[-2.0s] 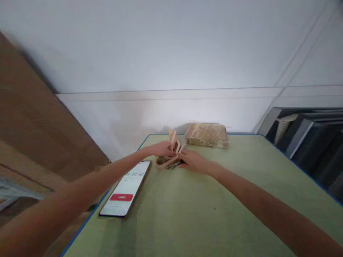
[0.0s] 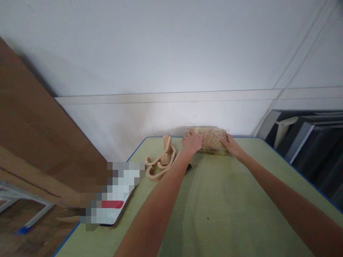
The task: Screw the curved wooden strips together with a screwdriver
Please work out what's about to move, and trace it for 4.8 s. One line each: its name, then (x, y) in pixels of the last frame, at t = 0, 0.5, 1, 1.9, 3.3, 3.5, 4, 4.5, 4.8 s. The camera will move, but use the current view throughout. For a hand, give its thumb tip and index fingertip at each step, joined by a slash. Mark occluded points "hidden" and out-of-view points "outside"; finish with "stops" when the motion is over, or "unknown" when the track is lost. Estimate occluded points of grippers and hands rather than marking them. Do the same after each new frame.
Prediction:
tape-wrapped brown board: (210, 141) (218, 149) (222, 162) (225, 166) (219, 170) (219, 175) (221, 181) stops
left hand: (202, 135)/(192, 131) (210, 145)/(198, 140) (213, 157)/(198, 148) (209, 169)/(199, 152) (173, 182)/(174, 176) (161, 169)/(162, 164) (154, 165)/(158, 163) (159, 158)/(157, 160) (157, 158)/(155, 156)

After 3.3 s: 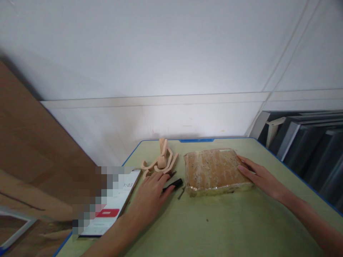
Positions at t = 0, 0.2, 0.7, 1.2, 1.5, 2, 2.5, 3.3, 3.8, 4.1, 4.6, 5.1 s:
tape-wrapped brown board: (215, 171) (216, 176) (218, 182) (218, 181) (219, 181) (220, 179) (220, 178) (223, 179) (227, 179) (229, 179) (230, 178) (231, 182)
curved wooden strip: (159, 160) (159, 160) (159, 159) (158, 155) (157, 153) (165, 157) (180, 171) (193, 177) (200, 170) (203, 170) (199, 169) (199, 170)
left hand: (171, 186)/(171, 179) (158, 173)/(159, 168) (151, 169)/(154, 167) (155, 161)/(154, 164) (154, 162)/(152, 160) (162, 168)/(162, 163) (178, 182)/(181, 174) (191, 194)/(197, 189) (213, 193)/(213, 192) (212, 193)/(221, 176) (203, 189)/(209, 175) (203, 195)/(213, 181)
right hand: (239, 166)/(236, 156) (242, 170)/(237, 159) (247, 178)/(241, 164) (250, 178)/(240, 163) (249, 178)/(241, 164) (253, 181)/(246, 174) (251, 176)/(250, 172) (248, 170)/(243, 162) (249, 171)/(244, 161) (250, 171)/(244, 161) (251, 171)/(243, 155) (254, 177)/(253, 172)

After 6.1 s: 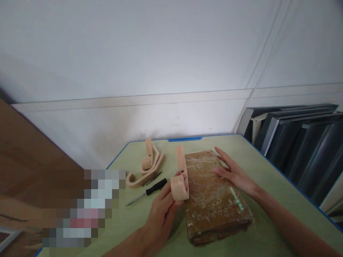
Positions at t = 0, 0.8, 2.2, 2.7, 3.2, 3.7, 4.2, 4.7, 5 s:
tape-wrapped brown board: (212, 195) (215, 198) (216, 193) (217, 194) (216, 197) (221, 196) (218, 190) stops
curved wooden strip: (183, 176) (185, 181) (186, 185) (186, 186) (186, 189) (200, 207) (201, 211) (208, 210) (211, 213)
left hand: (178, 198)/(187, 182) (183, 209)/(192, 195) (185, 211)/(193, 198) (183, 211)/(193, 199) (185, 222)/(193, 205) (225, 234)/(226, 208) (233, 240)/(230, 210) (184, 230)/(189, 191) (209, 244)/(208, 205)
right hand: (216, 168)/(215, 150) (216, 177)/(211, 157) (219, 181)/(212, 161) (220, 184)/(212, 163) (220, 184)/(210, 164) (211, 171)/(201, 159) (243, 243)/(231, 200) (236, 218)/(228, 191) (237, 214)/(227, 189)

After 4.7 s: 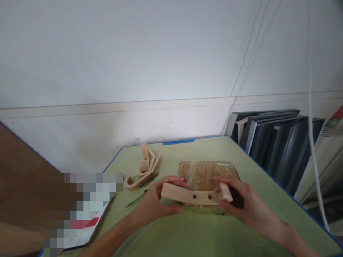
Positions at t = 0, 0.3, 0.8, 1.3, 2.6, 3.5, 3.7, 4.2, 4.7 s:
curved wooden strip: (200, 196) (203, 199) (199, 185) (201, 193) (197, 203) (195, 205) (196, 202) (200, 199) (201, 196)
small dark screw: hidden hidden hidden hidden hidden hidden (159, 173) (197, 191) (194, 192)
left hand: (182, 212)/(185, 183) (202, 221)/(200, 192) (197, 197)/(194, 181) (195, 206)/(195, 192) (196, 215)/(194, 201) (194, 217)/(190, 203) (194, 213)/(191, 199) (196, 208)/(195, 197) (198, 204)/(198, 197)
right hand: (223, 201)/(216, 180) (223, 197)/(215, 179) (218, 190)/(215, 176) (221, 194)/(218, 185) (177, 154)/(178, 155) unknown

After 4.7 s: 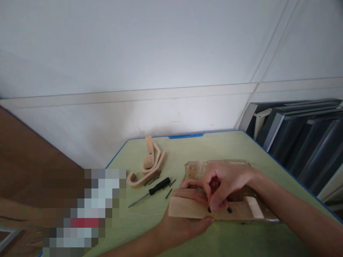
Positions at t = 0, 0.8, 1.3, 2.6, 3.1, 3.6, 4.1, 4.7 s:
curved wooden strip: (218, 210) (216, 209) (216, 209) (216, 209) (212, 217) (211, 214) (212, 211) (212, 209)
left hand: (215, 222)/(213, 211) (214, 216)/(211, 213) (212, 217)/(208, 213) (211, 218)/(205, 213) (207, 231)/(204, 218) (208, 227)/(204, 216) (207, 222)/(205, 210) (209, 219)/(205, 212)
right hand: (214, 211)/(213, 205) (212, 224)/(215, 202) (208, 221)/(213, 204) (206, 221)/(212, 206) (202, 223)/(211, 208) stops

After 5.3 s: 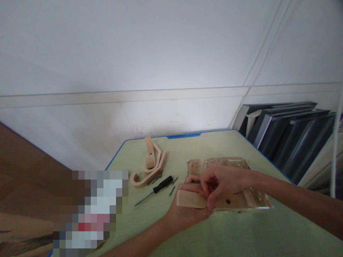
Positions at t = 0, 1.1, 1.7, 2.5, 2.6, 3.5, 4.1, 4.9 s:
curved wooden strip: (217, 201) (215, 207) (214, 208) (219, 203) (219, 203) (220, 200) stops
black-handled screwdriver: (156, 190) (156, 191) (158, 175) (237, 188) (239, 189) (233, 182) (230, 180) (225, 181)
small dark screw: hidden (209, 209) (207, 210) (212, 204) (213, 203) (213, 200) (214, 199) (216, 198)
left hand: (215, 209)/(212, 204) (214, 218)/(210, 203) (212, 219)/(208, 205) (216, 209)/(214, 200) (217, 209)/(215, 199) (217, 206)/(215, 200) (217, 203)/(217, 207) (216, 202)/(217, 200)
right hand: (211, 212)/(212, 199) (156, 189)/(158, 186) (153, 185)/(149, 184) (237, 193)/(235, 188) (236, 194)/(236, 191) (231, 181)/(232, 180) (227, 179)/(228, 178) (223, 187)/(224, 184)

